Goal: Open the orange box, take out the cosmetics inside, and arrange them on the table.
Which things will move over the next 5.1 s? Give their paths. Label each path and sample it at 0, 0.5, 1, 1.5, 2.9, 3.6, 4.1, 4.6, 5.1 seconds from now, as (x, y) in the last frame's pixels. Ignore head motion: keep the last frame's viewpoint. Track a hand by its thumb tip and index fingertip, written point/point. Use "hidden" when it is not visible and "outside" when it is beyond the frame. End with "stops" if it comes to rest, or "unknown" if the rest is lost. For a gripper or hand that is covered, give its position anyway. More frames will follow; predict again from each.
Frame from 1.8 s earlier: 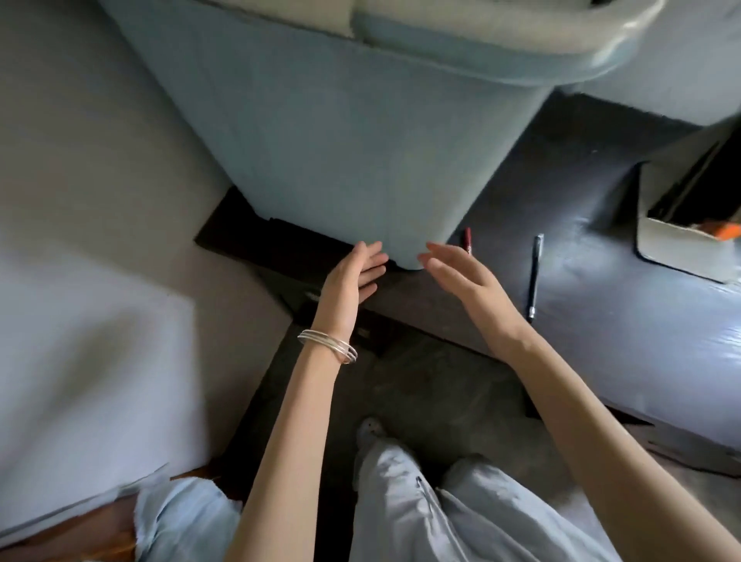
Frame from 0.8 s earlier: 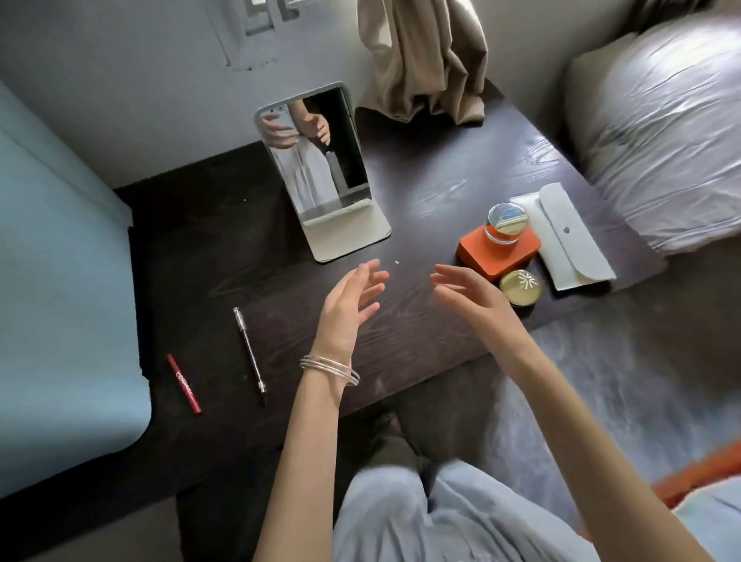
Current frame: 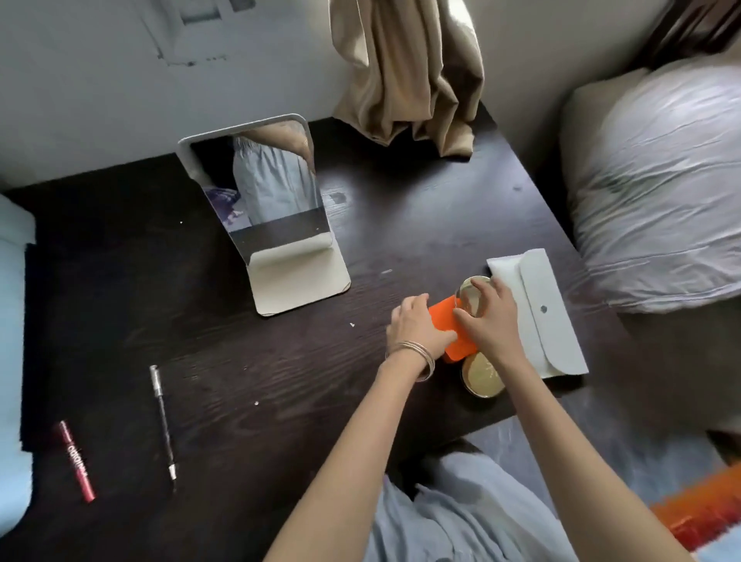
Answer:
orange box: (452, 328) (459, 326) (379, 346) (381, 345) (317, 368) (312, 376) (306, 375) stops
clear jar with plain gold lid: (474, 294) (466, 289) (434, 294) (435, 299) stops
dark red lipstick in black and silver tube: hidden hidden hidden hidden hidden (323, 382) (318, 366) (309, 342) (243, 315)
left hand: (451, 328)/(424, 289) (459, 349)/(429, 291) (389, 387)/(336, 337) (393, 384)/(344, 326) (345, 373)/(279, 352) (253, 385)/(260, 380) (264, 386)/(244, 375) (312, 354)/(313, 329) (248, 322)/(239, 312)
right hand: (454, 311)/(470, 282) (460, 296)/(458, 270) (430, 303)/(426, 278) (414, 322)/(415, 298) (345, 380)/(341, 385) (346, 372)/(342, 362) (319, 380)/(330, 353) (309, 335)/(314, 332) (336, 342)/(329, 339)

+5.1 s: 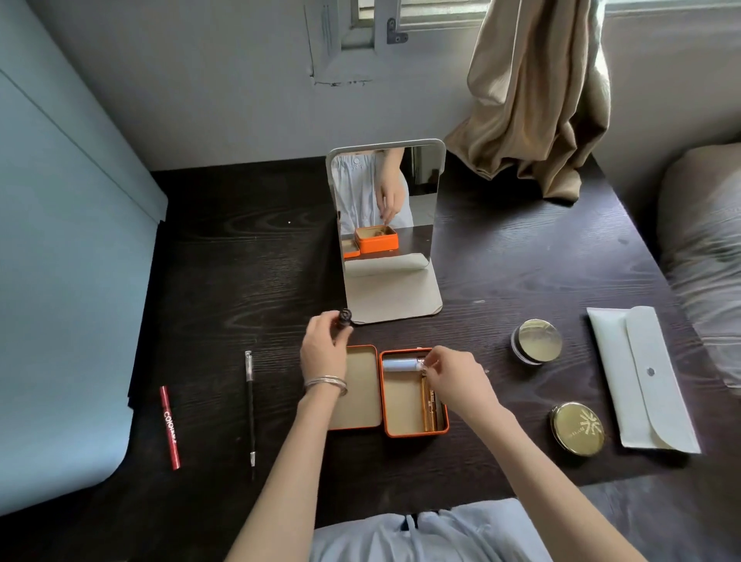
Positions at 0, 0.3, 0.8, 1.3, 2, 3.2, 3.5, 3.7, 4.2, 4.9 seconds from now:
orange box: (405, 392) (405, 392) (405, 392) (405, 392) (403, 383) (416, 385) (406, 386) (407, 387) (400, 381) (484, 263)
dark red lipstick in black and silver tube: (344, 319) (327, 322) stops
gold lipstick: (427, 403) (424, 405) (464, 358) (453, 348) (461, 360) stops
light blue lipstick: (403, 365) (403, 365) (421, 363) (357, 355) (295, 373) (291, 387) stops
left hand: (349, 326)/(341, 315) (336, 328)/(327, 319) (415, 386)/(418, 373) (356, 352)/(341, 348) (299, 390)/(318, 373) (398, 384)/(387, 376) (385, 380)/(377, 367) (385, 382)/(372, 355) (400, 375)/(371, 361) (442, 295)/(428, 277)
right hand: (433, 362)/(423, 359) (432, 376)/(427, 361) (460, 348)/(467, 332) (446, 350)/(445, 337) (355, 419)/(353, 407) (438, 379)/(446, 361) (429, 385)/(437, 369) (432, 384)/(440, 373) (423, 373)/(427, 365) (492, 281)/(500, 282)

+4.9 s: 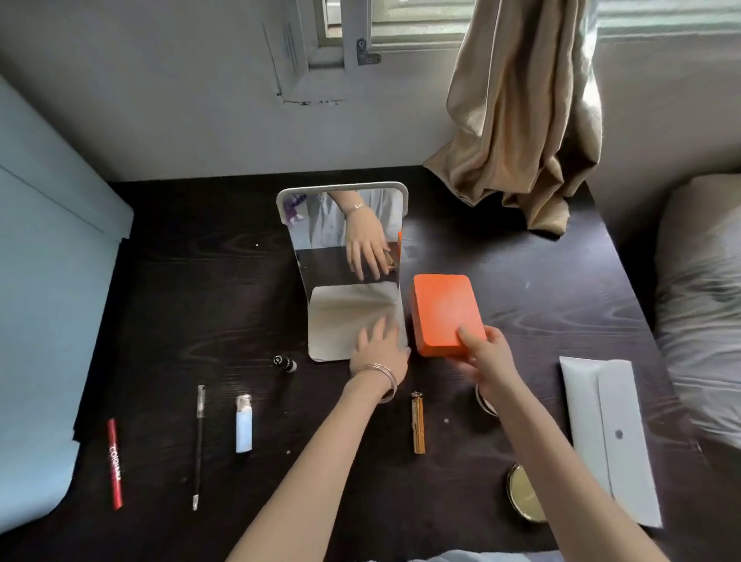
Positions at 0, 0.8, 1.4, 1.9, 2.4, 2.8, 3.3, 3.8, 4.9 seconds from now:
orange box: (447, 313) (431, 277) (426, 256) (440, 249) (438, 261) (433, 253) stops
gold lipstick: (418, 422) (418, 422) (418, 422) (418, 422) (418, 422) (418, 422) (418, 422) (418, 422) (361, 408)
left hand: (403, 341)/(392, 317) (385, 376)/(390, 334) (385, 376)/(389, 333) (384, 375)/(389, 333) (380, 375)/(389, 333) (381, 376)/(389, 334) (381, 376)/(389, 334) (378, 371)/(388, 364) (370, 404)/(364, 431)
right hand: (456, 329)/(468, 327) (418, 316)/(439, 279) (423, 288)/(431, 256) (405, 288)/(449, 253) (457, 284)/(452, 246) (427, 279)/(426, 236) (426, 280)/(425, 234) (431, 368)/(429, 362) (359, 387)/(374, 405)

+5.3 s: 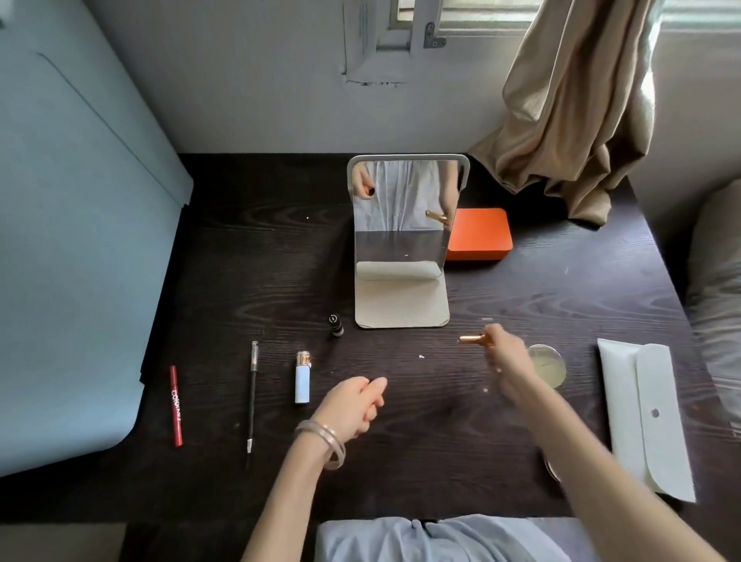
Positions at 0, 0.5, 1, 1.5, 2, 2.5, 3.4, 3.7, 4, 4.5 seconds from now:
gold lipstick: (476, 338) (429, 338) (421, 347) (426, 343) (425, 343) (421, 341) (471, 273) (463, 266) (456, 272) (455, 270)
gold lipstick cap: hidden (378, 338) (385, 335) (386, 329) (385, 328) (383, 325) (409, 325) (416, 329) (411, 326) (416, 320)
left hand: (385, 378)/(382, 402) (421, 329)/(380, 308) (433, 327)/(383, 298) (436, 326)/(381, 290) (433, 323)/(379, 290) (429, 320)/(375, 289) (425, 340)/(399, 307) (434, 342)/(410, 312) (429, 336)/(407, 307) (437, 328)/(416, 309)
right hand: (486, 324)/(483, 341) (435, 345)/(418, 344) (425, 362)/(424, 354) (436, 352)/(416, 345) (438, 347)/(417, 344) (433, 341)/(413, 342) (466, 288)/(467, 279) (456, 273)/(460, 266) (453, 278)/(454, 271) (450, 280)/(462, 266)

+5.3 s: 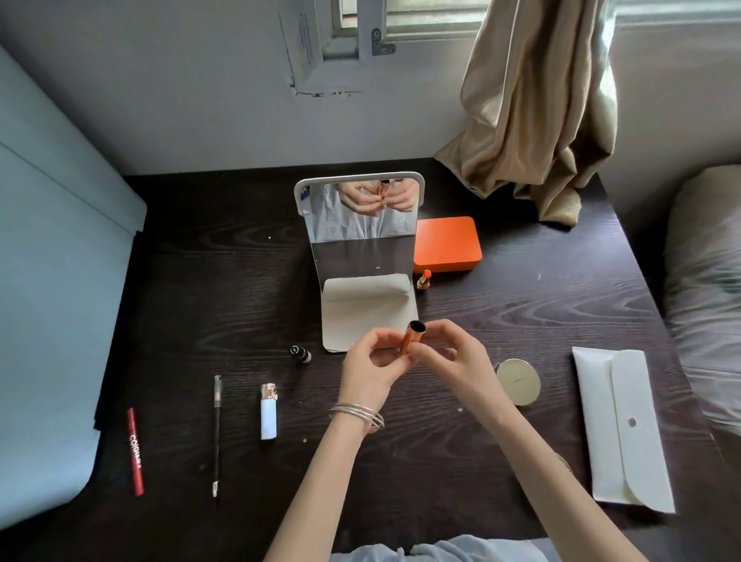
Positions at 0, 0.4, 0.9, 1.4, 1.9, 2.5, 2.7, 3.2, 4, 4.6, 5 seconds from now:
dark red lipstick in black and silver tube: hidden hidden hidden hidden hidden (299, 355) (297, 354) (324, 341) (362, 342) (381, 358) (373, 357)
gold lipstick cap: (412, 336) (425, 329) (431, 239) (425, 245) stops
black lipstick cap: hidden hidden hidden hidden hidden hidden hidden hidden hidden (320, 362) (337, 353)
left hand: (419, 352)/(412, 340) (434, 330)/(420, 317) (412, 335)/(408, 314) (395, 336)/(398, 318) (392, 338)/(396, 321) (307, 356)/(302, 335) (303, 356)/(293, 332) (319, 329)/(325, 334) (353, 342)/(374, 334) (333, 355)/(331, 333) (382, 349)/(377, 348)
right hand: (407, 347)/(412, 330) (431, 325)/(428, 312) (430, 249)/(434, 239) (422, 255)/(425, 246) (426, 256)/(429, 241) (326, 368)/(325, 356) (315, 366)/(317, 348) (323, 360)/(323, 377) (368, 360)/(365, 380) (382, 375)/(373, 376) (370, 383)/(373, 377)

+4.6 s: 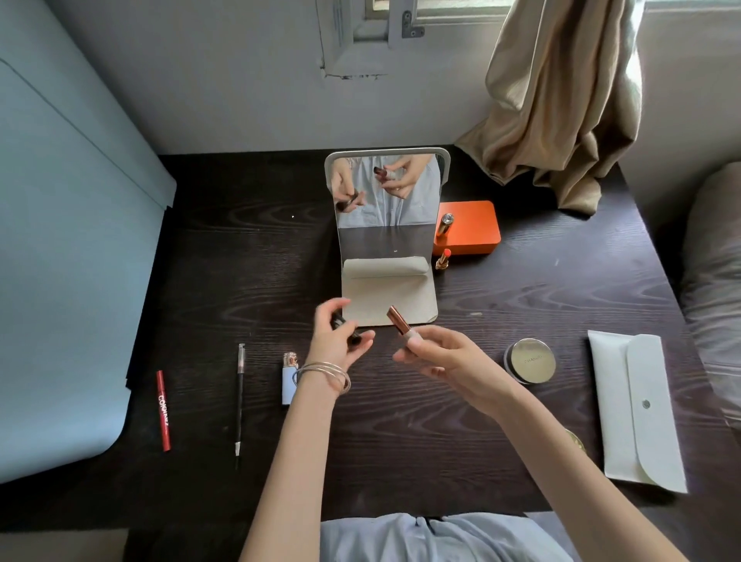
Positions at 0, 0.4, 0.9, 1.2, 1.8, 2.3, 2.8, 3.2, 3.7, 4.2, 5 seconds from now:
dark red lipstick in black and silver tube: (403, 326) (396, 323) (390, 321) (391, 320) (391, 322) (433, 298) (472, 261) (465, 266) (464, 264) (467, 253) (467, 253)
black lipstick cap: (344, 328) (363, 316) (354, 314) (355, 314) (354, 314) (384, 299) (405, 305) (409, 312) (413, 309) (426, 288) (438, 284)
left hand: (356, 322)/(356, 301) (407, 313)/(401, 314) (400, 309)/(395, 316) (401, 310)/(396, 316) (406, 315)/(397, 323) (443, 307)/(422, 290) (420, 315)/(425, 291) (429, 325)/(425, 297) (437, 314)/(429, 297) (435, 292)/(433, 283) (452, 291)/(444, 270)
right hand: (405, 338)/(396, 341) (394, 344)/(396, 341) (400, 332)/(393, 326) (398, 338)/(392, 328) (393, 345)/(389, 331) (424, 318)/(429, 304) (461, 270)/(465, 262) (459, 272)/(462, 265) (458, 269)/(463, 262) (465, 282)/(463, 268) (448, 302)/(438, 277)

